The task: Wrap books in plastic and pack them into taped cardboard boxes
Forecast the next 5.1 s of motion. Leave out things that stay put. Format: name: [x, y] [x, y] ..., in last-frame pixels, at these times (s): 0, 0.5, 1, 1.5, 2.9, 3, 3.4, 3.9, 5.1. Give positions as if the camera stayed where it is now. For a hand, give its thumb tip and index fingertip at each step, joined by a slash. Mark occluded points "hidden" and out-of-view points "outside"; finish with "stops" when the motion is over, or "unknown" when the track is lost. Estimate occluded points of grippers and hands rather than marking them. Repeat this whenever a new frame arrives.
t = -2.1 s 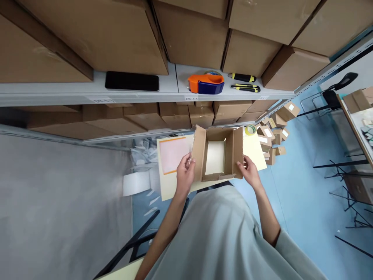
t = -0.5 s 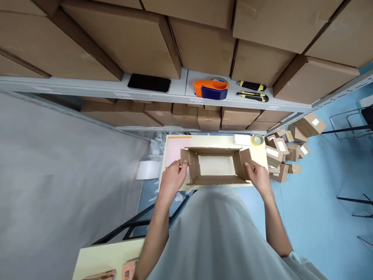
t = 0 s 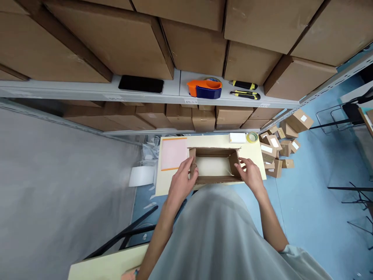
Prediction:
brown cardboard box: [214, 165] [219, 168] [218, 165] [218, 165] [220, 163] [220, 164] [219, 157] [217, 163] [220, 165]
left hand: [195, 169]/[194, 156] [203, 179]/[203, 173] [197, 168]/[189, 154] [198, 167]/[196, 155] [199, 159]/[196, 154] [199, 161]/[196, 156] [201, 155]/[198, 150] unknown
right hand: [237, 164]/[237, 160] [239, 172]/[237, 164] [240, 165]/[242, 158] [238, 164]/[239, 153] [240, 159]/[239, 154] [241, 161]/[239, 156] [240, 153]/[238, 147] [235, 159]/[234, 152] [223, 132]/[227, 125]

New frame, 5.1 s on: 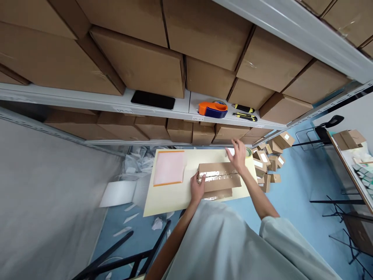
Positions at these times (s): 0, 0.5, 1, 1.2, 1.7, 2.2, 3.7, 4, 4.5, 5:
orange and blue tape dispenser: [213, 110] [210, 108] [215, 130] [220, 166] [222, 176] [222, 178] [227, 172] [225, 172] stops
left hand: [203, 175]/[199, 171] [203, 175]/[199, 172] [204, 174]/[200, 172] [204, 174]/[200, 172] [200, 174]/[198, 172] [211, 179]/[209, 181] [196, 177]/[193, 178] [196, 177]/[195, 178] [202, 177]/[199, 178] [192, 173]/[193, 173]
right hand: [227, 148]/[229, 141] [206, 114]/[217, 110] [213, 138]/[223, 133] [220, 173]/[227, 170] [223, 183]/[230, 179] [222, 185]/[230, 179] [227, 180]/[238, 174] [225, 179]/[237, 172] [221, 181]/[234, 172] [220, 182]/[229, 175]

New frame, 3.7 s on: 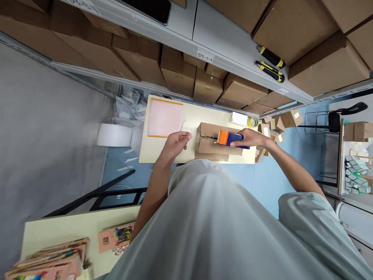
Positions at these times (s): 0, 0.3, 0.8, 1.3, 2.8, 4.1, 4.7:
brown cardboard box: [217, 143] [217, 143] [217, 143] [217, 143] [222, 147] [223, 144] [225, 143]
orange and blue tape dispenser: [231, 139] [228, 138] [225, 139] [225, 139] [228, 141] [263, 148] [256, 140]
left hand: [194, 136]/[191, 137] [194, 137]/[192, 138] [200, 138]/[197, 138] [190, 132]/[191, 131] [224, 155]/[215, 133] stops
right hand: [230, 147]/[242, 143] [227, 146]/[241, 141] [222, 146]/[237, 140] [221, 147]/[231, 143] [224, 148]/[234, 146] [258, 153]/[265, 153] [254, 144]/[257, 143]

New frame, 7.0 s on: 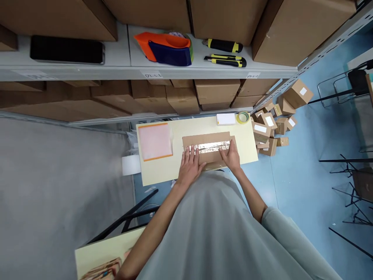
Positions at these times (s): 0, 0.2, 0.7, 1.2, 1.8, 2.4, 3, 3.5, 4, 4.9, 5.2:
brown cardboard box: [207, 149] [206, 150] [201, 153] [198, 155] [198, 153] [197, 153] [198, 153] [197, 152] [195, 153] [191, 140] [193, 144]
left hand: [204, 162]/[198, 148] [205, 163]/[202, 150] [202, 166]/[202, 153] [198, 167]/[196, 152] [198, 164]/[198, 151] [198, 166]/[200, 152] [195, 164]/[198, 152] [188, 163]/[186, 149] [177, 151]/[180, 148] unknown
right hand: [220, 149]/[231, 139] [216, 147]/[231, 139] [207, 156]/[207, 143] [211, 157]/[212, 145] [204, 161]/[202, 149] [210, 159]/[208, 147] [209, 160]/[206, 149] [219, 156]/[222, 143] [220, 145]/[222, 145] [219, 149]/[220, 147] [218, 150]/[221, 146]

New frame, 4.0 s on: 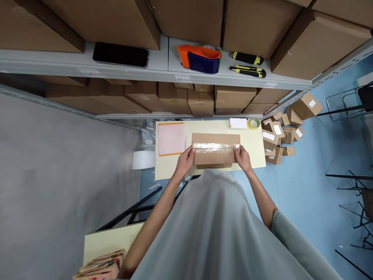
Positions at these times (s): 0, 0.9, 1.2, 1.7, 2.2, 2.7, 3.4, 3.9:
brown cardboard box: [216, 149] [214, 137] [213, 141] [213, 137] [213, 141] [211, 138] [212, 139] [215, 143]
right hand: [235, 146]/[234, 147] [233, 149]/[232, 149] [231, 151]/[233, 147] [235, 141]/[235, 139] [237, 148]/[241, 141] [243, 145]/[245, 137] [233, 147]/[232, 141] [227, 160]/[231, 143]

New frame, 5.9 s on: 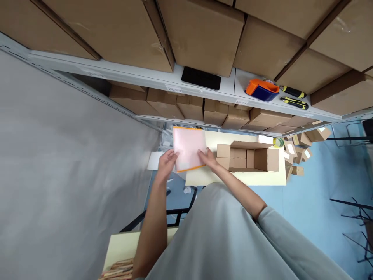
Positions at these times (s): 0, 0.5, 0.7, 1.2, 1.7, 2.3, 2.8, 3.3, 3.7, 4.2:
pink book in plastic sleeve: [189, 149] [229, 158] [247, 162] [259, 166] [269, 161] [271, 165] [259, 171] [269, 169] [273, 169] [276, 160]
left hand: [179, 152]/[179, 150] [216, 165]/[210, 157] [232, 161]/[226, 158] [252, 169]/[241, 164] [255, 171]/[246, 166] [256, 173]/[248, 168] unknown
right hand: [195, 150]/[199, 148] [251, 156]/[247, 159] [265, 159]/[258, 161] [272, 163]/[269, 159] [284, 168]/[281, 163] [286, 170]/[279, 165] [269, 167]/[262, 166] [286, 162]/[269, 166] [282, 169]/[273, 161] [285, 165]/[277, 157]

